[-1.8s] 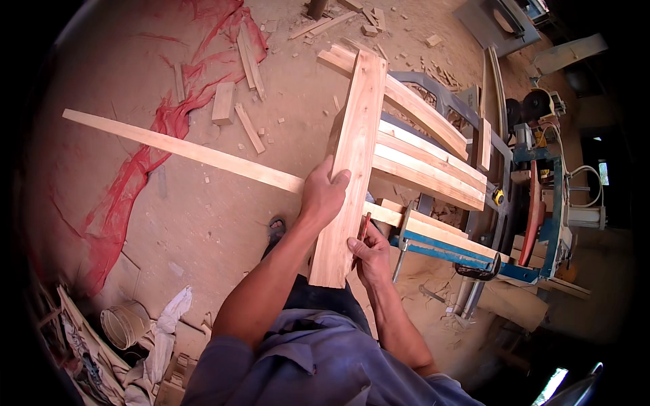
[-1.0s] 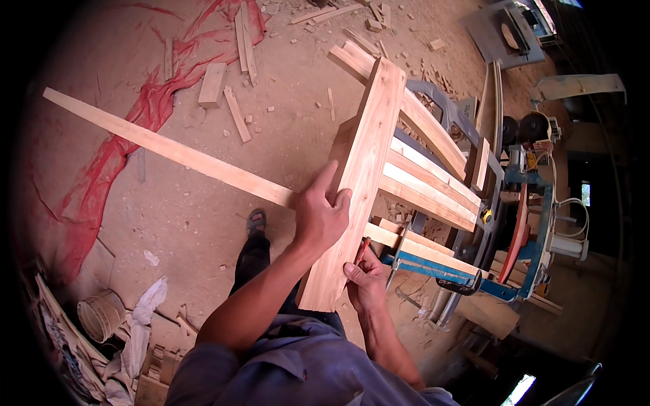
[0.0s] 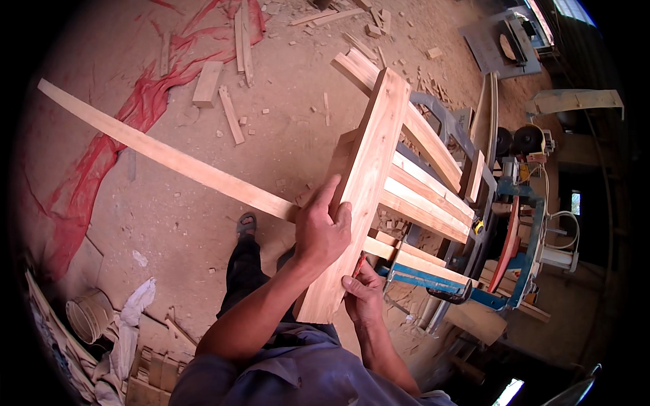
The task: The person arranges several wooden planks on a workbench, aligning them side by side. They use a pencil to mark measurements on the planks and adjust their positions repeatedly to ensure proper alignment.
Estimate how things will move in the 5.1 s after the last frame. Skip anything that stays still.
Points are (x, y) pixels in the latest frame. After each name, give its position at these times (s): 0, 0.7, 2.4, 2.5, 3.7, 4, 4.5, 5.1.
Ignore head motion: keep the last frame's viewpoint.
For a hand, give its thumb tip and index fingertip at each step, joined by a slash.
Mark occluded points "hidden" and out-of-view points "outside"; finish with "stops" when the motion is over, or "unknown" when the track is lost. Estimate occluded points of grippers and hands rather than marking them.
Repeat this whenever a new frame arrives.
wide wooden plank: (366, 188) (362, 189) (341, 183) (340, 184) (336, 185) (334, 181) (354, 149) (377, 143)
red carpenter's pencil: (357, 267) (356, 268) (405, 245) (407, 242) (360, 254) (347, 253) (356, 252) (410, 288)
left hand: (342, 205)/(332, 176) (344, 207)/(321, 170) (348, 168)/(336, 134) (348, 169)/(334, 133) (335, 171)/(311, 131) (329, 195)/(297, 156) (353, 180)/(329, 143) (409, 169)/(375, 124)
right hand: (344, 278)/(345, 250) (342, 278)/(343, 252) (426, 234)/(400, 235) (423, 231)/(400, 232) (349, 265)/(355, 249) (327, 266)/(346, 246) (329, 276)/(359, 252) (398, 296)/(414, 281)

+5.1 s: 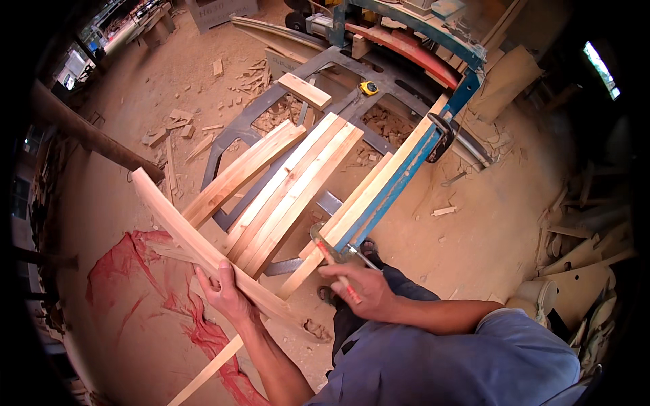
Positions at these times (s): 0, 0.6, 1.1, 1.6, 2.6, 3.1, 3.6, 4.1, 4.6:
wide wooden plank: (213, 264) (246, 145) (252, 151) (252, 159) stops
red carpenter's pencil: (336, 270) (411, 140) (398, 117) (345, 105) (338, 98) (337, 97) (365, 114) (372, 125) (226, 165)
left hand: (221, 262)/(201, 263) (251, 169)/(224, 143) (259, 177)/(230, 153) (319, 204)/(289, 169) (317, 199)/(290, 168) (316, 198)/(290, 167) (316, 197)/(290, 166) (317, 196)/(290, 166) (313, 206)/(292, 171)
right hand: (336, 286)/(328, 265) (398, 138)/(403, 140) (382, 123)/(378, 125) (332, 116)/(334, 119) (324, 117)/(328, 118) (325, 118)/(329, 118) (353, 135)/(357, 135) (367, 146)/(371, 145) (252, 195)/(251, 187)

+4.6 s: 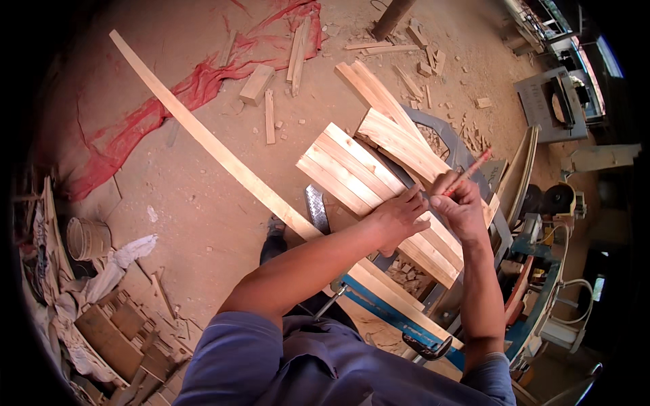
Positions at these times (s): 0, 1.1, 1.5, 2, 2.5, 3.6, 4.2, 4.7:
red carpenter's pencil: (465, 176) (287, 124) (303, 104) (275, 137) (282, 135) (457, 291) (413, 322) (408, 319)
left hand: (387, 244)/(425, 222) (407, 234)/(413, 216) (408, 233)/(417, 214) (409, 233)/(414, 213) (410, 234)/(415, 214) (387, 235)/(417, 211) (373, 232)/(409, 208) (375, 233)/(411, 210)
right hand: (428, 200)/(436, 199) (314, 154)/(317, 144) (329, 139)/(331, 127) (308, 161)/(308, 154) (311, 160)/(312, 151) (436, 285)/(438, 288) (417, 309)/(423, 305) (418, 307)/(421, 305)

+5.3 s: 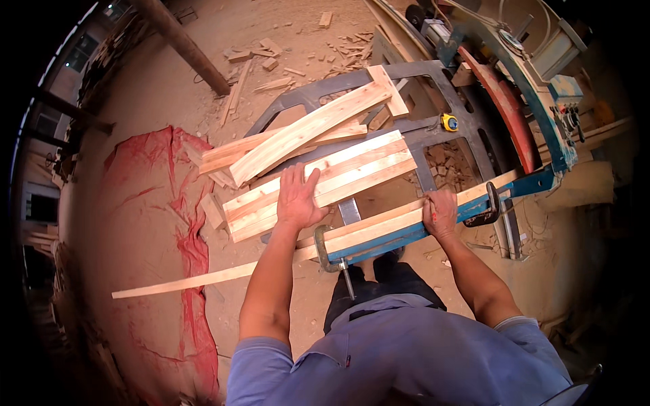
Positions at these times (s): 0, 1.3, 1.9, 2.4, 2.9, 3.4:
wide wooden plank: (308, 128) (313, 125) (279, 118) stops
red carpenter's pencil: (433, 211) (432, 217) (436, 224) (442, 172) (426, 138) (455, 158)
pale wooden plank with a dark knot: (315, 166) (315, 166) (315, 166) (319, 180) (320, 166) (337, 180)
left hand: (328, 207)/(319, 170) (315, 148)/(301, 124) (264, 141)/(261, 118) (226, 204)/(218, 203) (221, 199)/(221, 207) (243, 227)/(224, 223)
right hand: (428, 201)/(427, 197) (426, 207)/(425, 202) (427, 210)/(425, 204) (428, 164)/(422, 159) (407, 133)/(409, 129) (428, 155)/(433, 146)

